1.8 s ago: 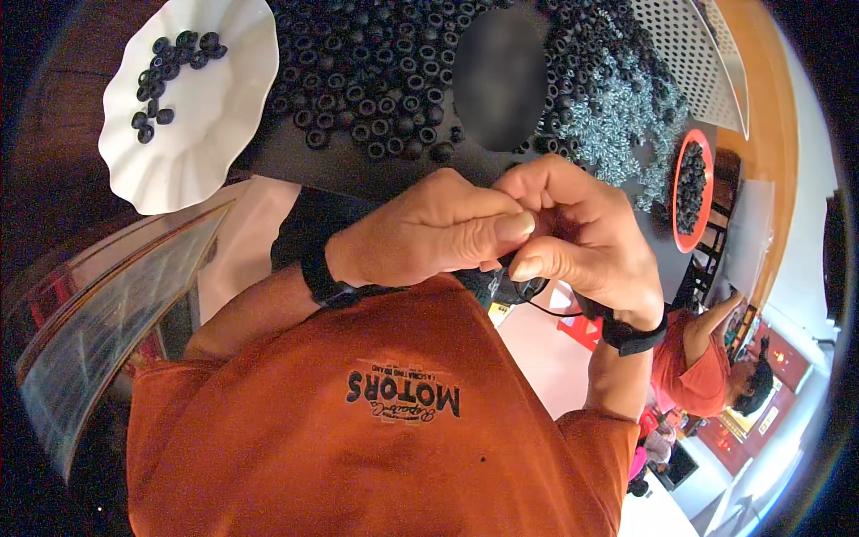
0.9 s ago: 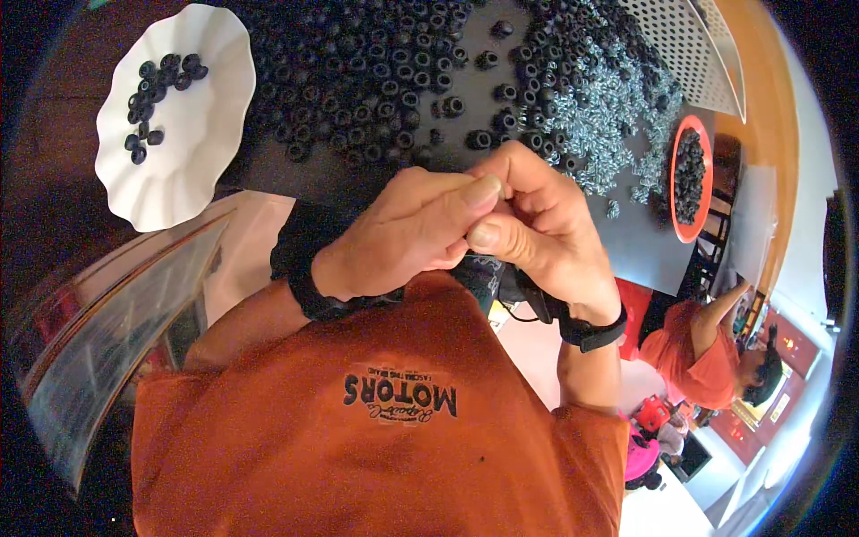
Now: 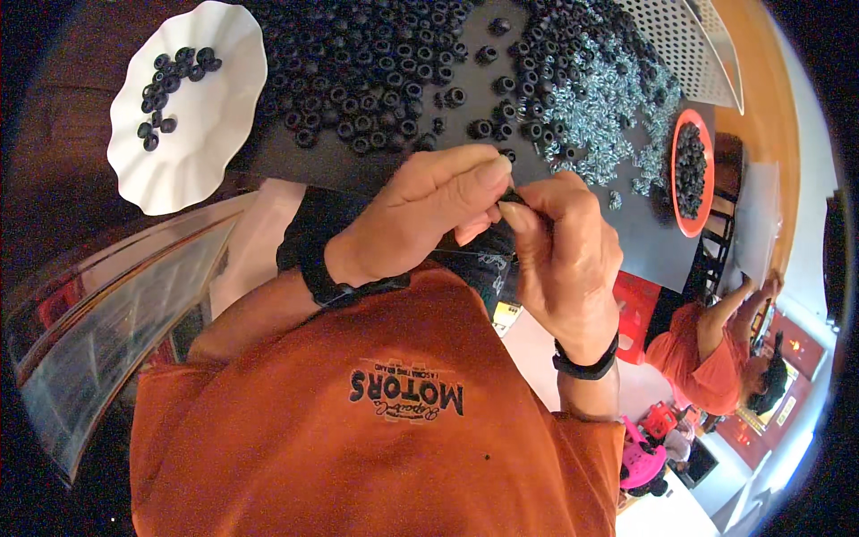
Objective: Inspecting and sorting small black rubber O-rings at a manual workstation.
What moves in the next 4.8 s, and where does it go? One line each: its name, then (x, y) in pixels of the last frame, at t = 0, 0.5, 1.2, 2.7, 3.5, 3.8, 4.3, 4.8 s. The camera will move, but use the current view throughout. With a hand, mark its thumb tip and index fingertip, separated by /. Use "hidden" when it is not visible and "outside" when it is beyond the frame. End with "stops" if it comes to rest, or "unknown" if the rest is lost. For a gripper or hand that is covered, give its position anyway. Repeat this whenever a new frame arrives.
small black ring assembly: (509, 199) (506, 212) hidden hidden (543, 220) (542, 226) (577, 251) (587, 245)
left hand: (500, 163)/(484, 216) (501, 178)/(508, 215) (501, 170)/(487, 220) (539, 191)/(537, 242) (540, 200)/(534, 234) (551, 204)/(539, 231) (579, 222)/(573, 259) (586, 208)/(580, 243)
right hand: (506, 208)/(528, 200) (488, 243)/(495, 175) (493, 213)/(490, 188) (519, 244)/(540, 230) (539, 238)/(554, 243) (590, 272)/(594, 279) (569, 268)/(578, 223) (584, 262)/(605, 244)

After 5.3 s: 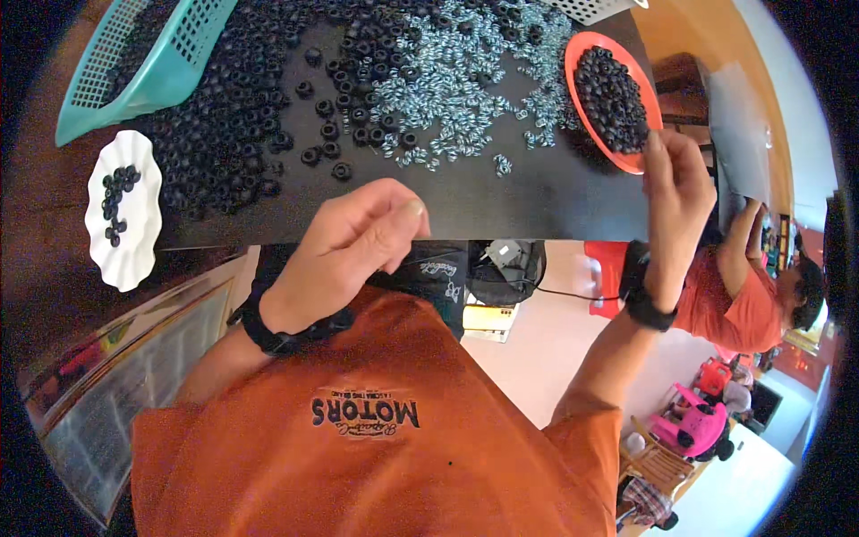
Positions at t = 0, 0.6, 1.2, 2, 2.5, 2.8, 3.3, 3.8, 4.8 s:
black barrel-shaped ring: hidden hidden hidden hidden (288, 177) (303, 183) (328, 190) (336, 188) (329, 192)
left hand: (414, 212)/(423, 238) (362, 218)/(359, 237) (339, 240)/(342, 241) (326, 234)/(331, 245) (262, 157)/(302, 158) (277, 161)/(309, 177) (305, 167)/(347, 177) (317, 182)/(338, 183) (308, 180)/(333, 188)
right hand: (653, 141)/(649, 140) (667, 117)/(661, 105) (356, 36)/(344, 21) (310, 71)/(304, 56) (296, 199)/(282, 163) (315, 207)/(294, 165) (337, 207)/(322, 176) (551, 93)/(550, 79) (544, 76)/(547, 68)

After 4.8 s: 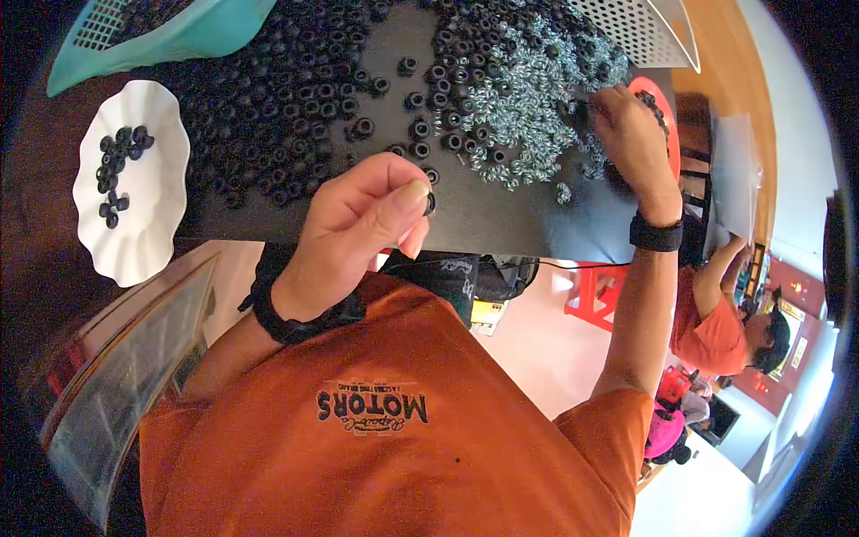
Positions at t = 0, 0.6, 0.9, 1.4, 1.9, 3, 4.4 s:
black barrel-shaped ring: (429, 204) (423, 197) (425, 196) (423, 193) (415, 181) (407, 187) (390, 178)
small metal spring: hidden hidden hidden (429, 197) hidden (409, 186) (395, 178)
left hand: (413, 189)/(427, 198) (411, 185)/(425, 197) (402, 182)/(424, 191) (403, 172)/(417, 202) (392, 168)/(427, 175) (384, 182)/(412, 179) (362, 151)/(402, 164)
right hand: (601, 111)/(603, 103) (592, 118)/(592, 109) (591, 121)/(593, 114) (457, 203)/(438, 193) (451, 229)/(419, 183) (483, 178)/(458, 131) (441, 225)/(393, 178)

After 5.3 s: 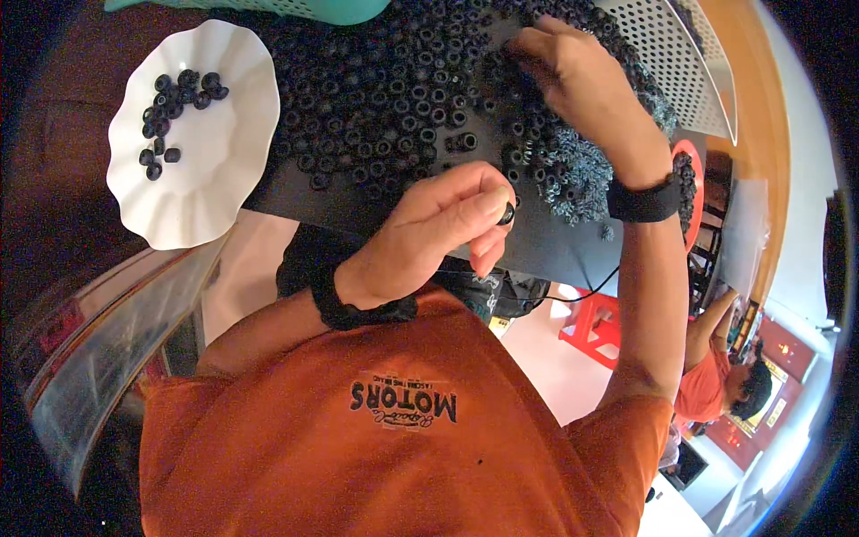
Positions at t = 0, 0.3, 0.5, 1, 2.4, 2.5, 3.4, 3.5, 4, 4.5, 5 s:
black barrel-shaped ring: (506, 213) (500, 209) (495, 208) (502, 234) (508, 281) (505, 277) (496, 276) (497, 272) (503, 255) (509, 259) hidden
left hand: (496, 192)/(510, 212) (490, 185)/(507, 207) (483, 179)/(501, 205) (489, 207)/(505, 232) (511, 270)/(509, 278) (513, 267)/(509, 279) (510, 251)/(490, 282) (510, 253)/(488, 283) (501, 221)/(501, 261) (511, 226)/(503, 264) (496, 216)/(487, 264)
right hand: (540, 61)/(524, 42) (541, 65)/(527, 37) (558, 121)/(560, 103) (528, 266)/(541, 244) (507, 291)/(516, 225) (503, 290)/(509, 226) (505, 273)/(498, 244) (504, 269)/(496, 244) (552, 269)/(533, 206) (485, 276)/(510, 239) (690, 206)/(696, 194)

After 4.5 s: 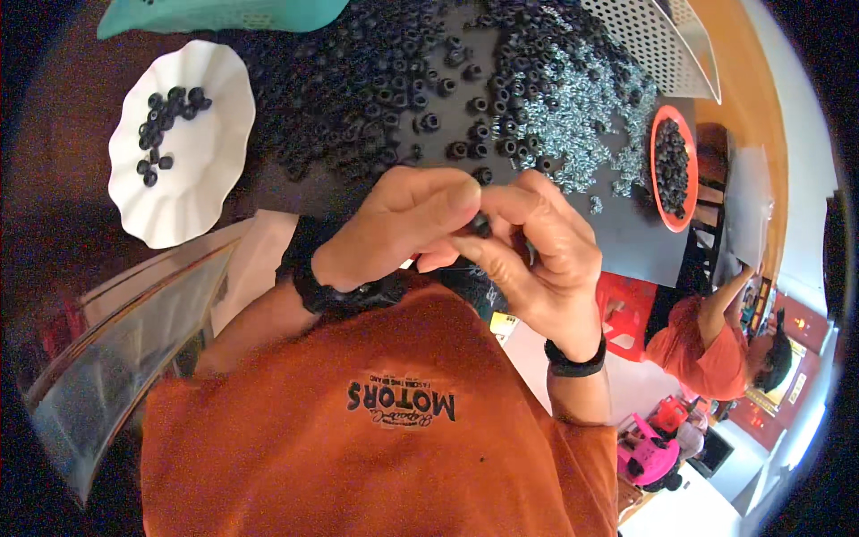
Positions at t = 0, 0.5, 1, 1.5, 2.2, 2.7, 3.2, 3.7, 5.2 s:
black barrel-shaped ring: hidden hidden hidden hidden hidden (506, 131) (494, 190) (493, 195) (485, 189)
left hand: (473, 187)/(478, 233) (463, 184)/(463, 238) (475, 203)/(467, 242) (491, 220)/(477, 245) (491, 222)/(473, 245) (458, 168)/(476, 197) (468, 167)/(496, 175) (475, 185)/(502, 190) (472, 176)/(490, 186)
right hand: (458, 246)/(476, 202) (679, 168)/(684, 156) (623, 127)/(623, 112) (487, 52)/(476, 35) (486, 75)/(484, 55) (517, 150)/(522, 123) (501, 211)/(504, 176) (500, 211)/(505, 177) (578, 177)/(579, 174)

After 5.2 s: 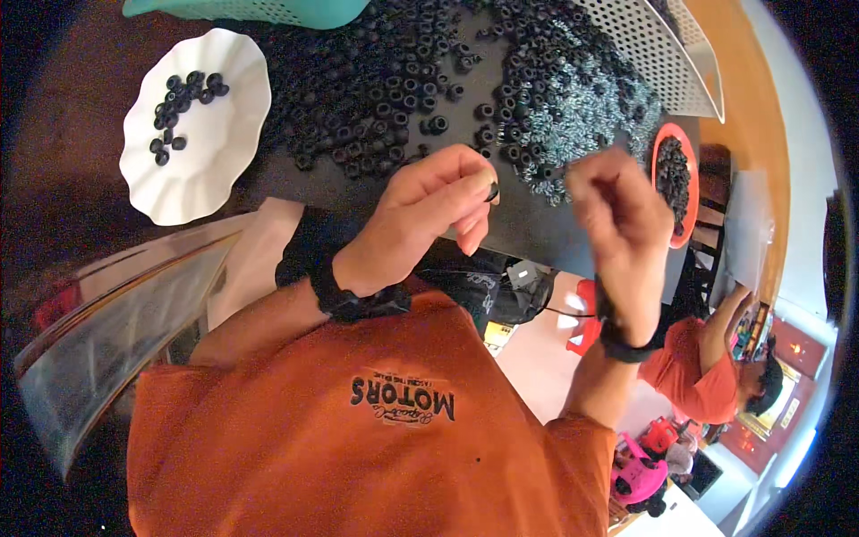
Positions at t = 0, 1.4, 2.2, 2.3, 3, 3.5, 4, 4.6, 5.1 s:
black barrel-shaped ring: (491, 192) (473, 199) (478, 195) (478, 190) (471, 174) (477, 177) (485, 198) (488, 204) (490, 218)
small black plug insert: hidden hidden hidden hidden (515, 164) (520, 190) (498, 213) (491, 218) (491, 228)
small metal spring: hidden (476, 199) (480, 195) (480, 190) (474, 173) (480, 178) hidden hidden hidden
left hand: (479, 179)/(496, 190) (466, 187)/(475, 201) (470, 184)/(477, 196) (470, 177)/(479, 189) (459, 158)/(474, 173) (464, 158)/(481, 177) (470, 174)/(483, 201) (476, 177)/(493, 214) (478, 194)/(489, 227)
right hand: (581, 187)/(582, 184) (519, 73)/(516, 50) (498, 62)/(497, 48) (508, 62)/(503, 47) (512, 179)/(513, 156) (520, 202)/(531, 175) (494, 226)/(511, 198) (485, 234)/(508, 213) (480, 245)/(514, 230)

